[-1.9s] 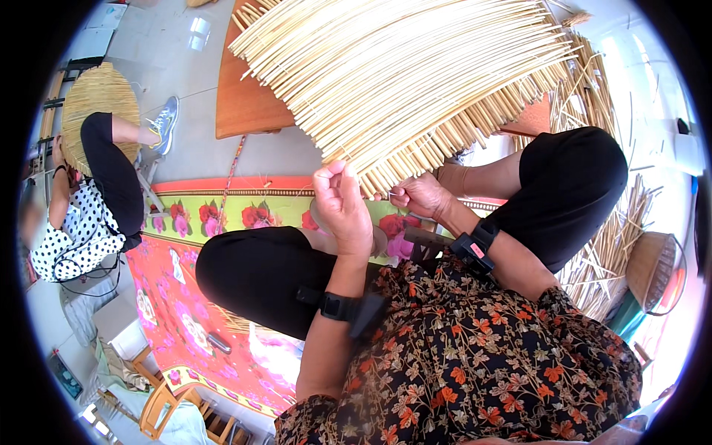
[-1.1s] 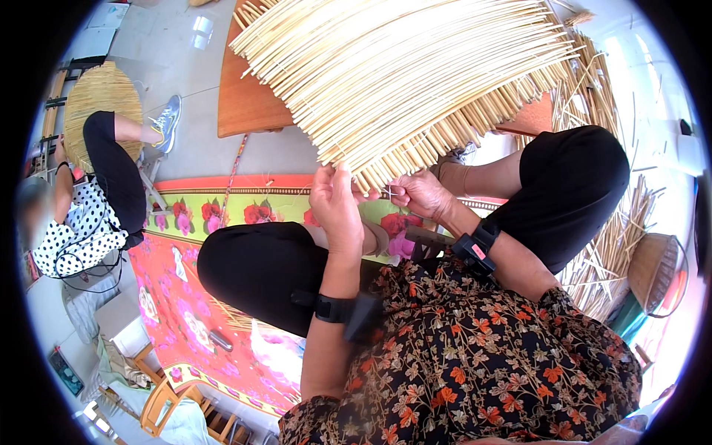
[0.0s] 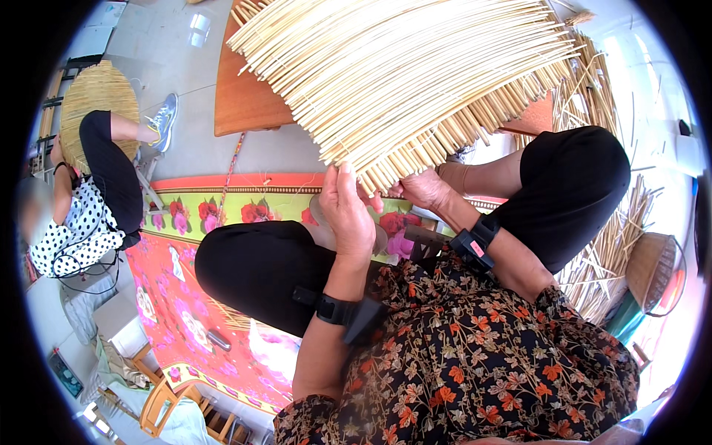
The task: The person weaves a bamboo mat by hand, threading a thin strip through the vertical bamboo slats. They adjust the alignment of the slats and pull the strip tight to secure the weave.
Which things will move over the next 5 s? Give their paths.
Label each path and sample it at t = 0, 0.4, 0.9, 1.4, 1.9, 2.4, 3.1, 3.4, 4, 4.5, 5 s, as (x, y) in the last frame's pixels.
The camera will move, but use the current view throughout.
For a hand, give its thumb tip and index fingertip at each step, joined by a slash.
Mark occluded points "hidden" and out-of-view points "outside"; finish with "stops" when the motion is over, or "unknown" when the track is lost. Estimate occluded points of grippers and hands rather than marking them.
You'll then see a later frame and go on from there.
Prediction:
bamboo slat mat: (398, 67) (398, 67) (400, 65) (400, 63) (400, 56) (394, 47) (399, 51) (399, 52) (396, 52) stops
metal sewing needle: hidden hidden hidden hidden hidden (348, 158) (344, 161) (347, 109) (384, 119) hidden hidden
thin binding thread: hidden hidden hidden hidden hidden hidden hidden (354, 140) (368, 142) (371, 149) (368, 150)
left hand: (342, 164)/(359, 163) (342, 164)/(361, 161) (345, 163)/(362, 160) (348, 163)/(364, 162) (351, 160)/(366, 159) (355, 159)/(368, 163) stops
right hand: (382, 163)/(391, 177) (380, 161)/(388, 177) (383, 169)/(381, 177) (385, 176)/(379, 168) (406, 198)/(412, 190) (360, 159)/(358, 148) (350, 156)/(349, 151) (344, 109)/(348, 117) (369, 106)/(374, 110) (392, 138)/(396, 131) (387, 138)/(392, 132)

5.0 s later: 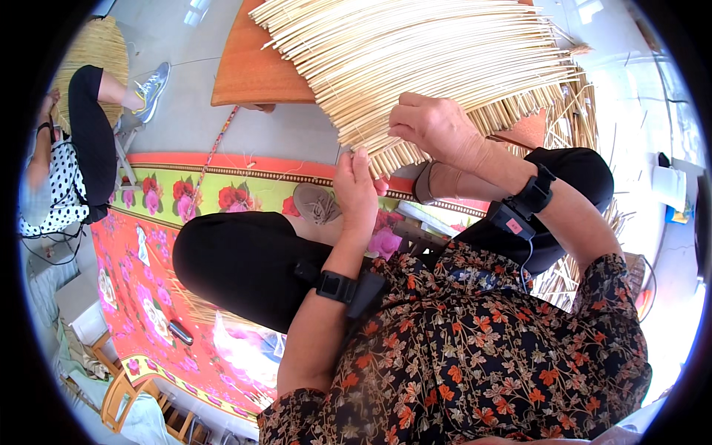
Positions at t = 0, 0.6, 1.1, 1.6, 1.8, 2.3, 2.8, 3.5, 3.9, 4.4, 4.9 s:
thin binding thread: (376, 141) (371, 145) (377, 142) (374, 141) (371, 139) (370, 138) (367, 138) (364, 140) (361, 138) stops
right hand: (396, 132)/(402, 127) (385, 145)/(392, 141) (399, 133)/(408, 127) (405, 143)/(406, 143) (402, 142)/(404, 142) (401, 139)/(402, 138) (397, 142)/(398, 140) (392, 146)/(397, 144) (389, 147)/(392, 144) stops

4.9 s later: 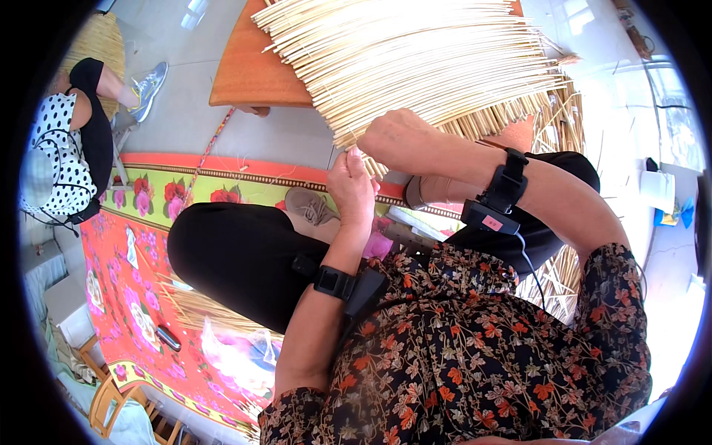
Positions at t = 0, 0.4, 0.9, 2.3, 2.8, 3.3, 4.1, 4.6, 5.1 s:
bamboo slat mat: (406, 58) (406, 55) (415, 56) (409, 75) (409, 78) (406, 79) (406, 78) (415, 74) (415, 74)
left hand: (353, 150)/(369, 164) (355, 149)/(369, 165) (351, 148)/(365, 165) (346, 145)/(351, 155) stops
right hand: (382, 150)/(383, 148) (373, 164)/(376, 162) (371, 170)/(374, 161) (366, 177)/(355, 163) (356, 189)/(351, 172) (359, 185)/(354, 168) (365, 183)/(356, 168) (382, 148)/(367, 150) (387, 142)/(371, 147)

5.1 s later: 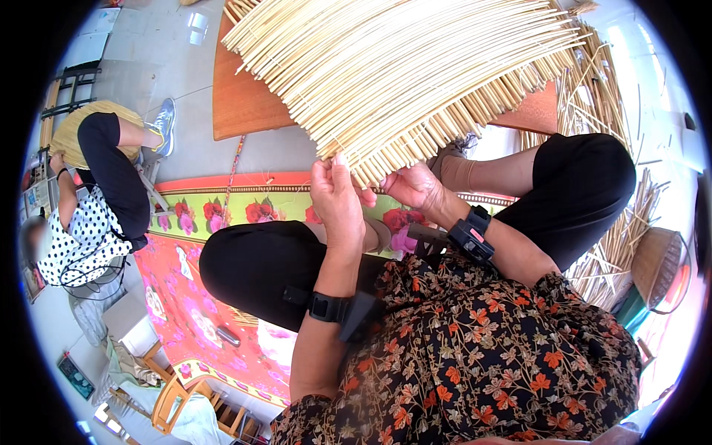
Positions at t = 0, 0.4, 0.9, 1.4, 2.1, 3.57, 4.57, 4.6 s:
bamboo slat mat: (396, 61) (397, 60) (396, 60) (395, 59) (399, 58) (407, 21) (347, 36) (343, 36)
right hand: (390, 136)/(374, 145) (388, 143)/(371, 146) (381, 175)/(372, 164) (395, 138)/(380, 149) (389, 137)/(370, 149) (400, 128)/(382, 126) (441, 116)/(427, 109) (441, 117)/(427, 109)

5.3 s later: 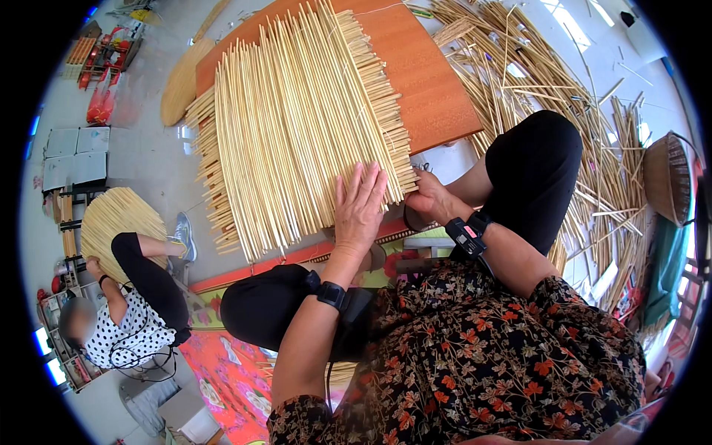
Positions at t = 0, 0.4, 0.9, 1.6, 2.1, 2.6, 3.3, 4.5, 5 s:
metal sewing needle: hidden hidden hidden (392, 178) (393, 179) (392, 177) (386, 175) hidden (407, 106)
thin binding thread: hidden hidden hidden hidden hidden hidden (371, 178) (357, 180) (362, 175)
left hand: (381, 209)/(384, 173) (376, 196)/(388, 172) (373, 193)/(386, 169) (341, 190)/(355, 165) (340, 195)/(354, 171) (339, 197)/(355, 174) (367, 199)/(361, 175) (352, 173)/(350, 172) (354, 171)/(352, 167)
right hand: (404, 167)/(387, 164) (399, 166)/(383, 163) (409, 167)/(396, 166) (403, 177)/(400, 182) (405, 175)/(402, 181) (401, 172)/(399, 178) (386, 170)/(391, 183) (408, 110)/(402, 101) (366, 179)/(362, 178)

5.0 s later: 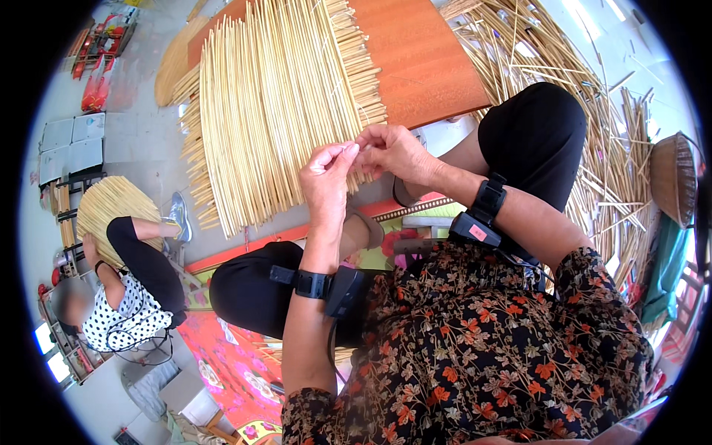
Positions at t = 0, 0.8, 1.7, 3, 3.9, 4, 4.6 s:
thin binding thread: (358, 151) (365, 152) (370, 146) (379, 147) (371, 134) (371, 131) (368, 143)
left hand: (349, 147)/(348, 143) (361, 152)/(363, 149) (362, 153)/(365, 152) (368, 152)/(376, 146) (370, 146)/(377, 146) stops
right hand: (362, 156)/(358, 154) (371, 153)/(370, 155) (378, 142)/(377, 147) (380, 135)/(377, 139) (379, 125)/(375, 126) (385, 118)/(382, 117) (375, 136)/(374, 137)

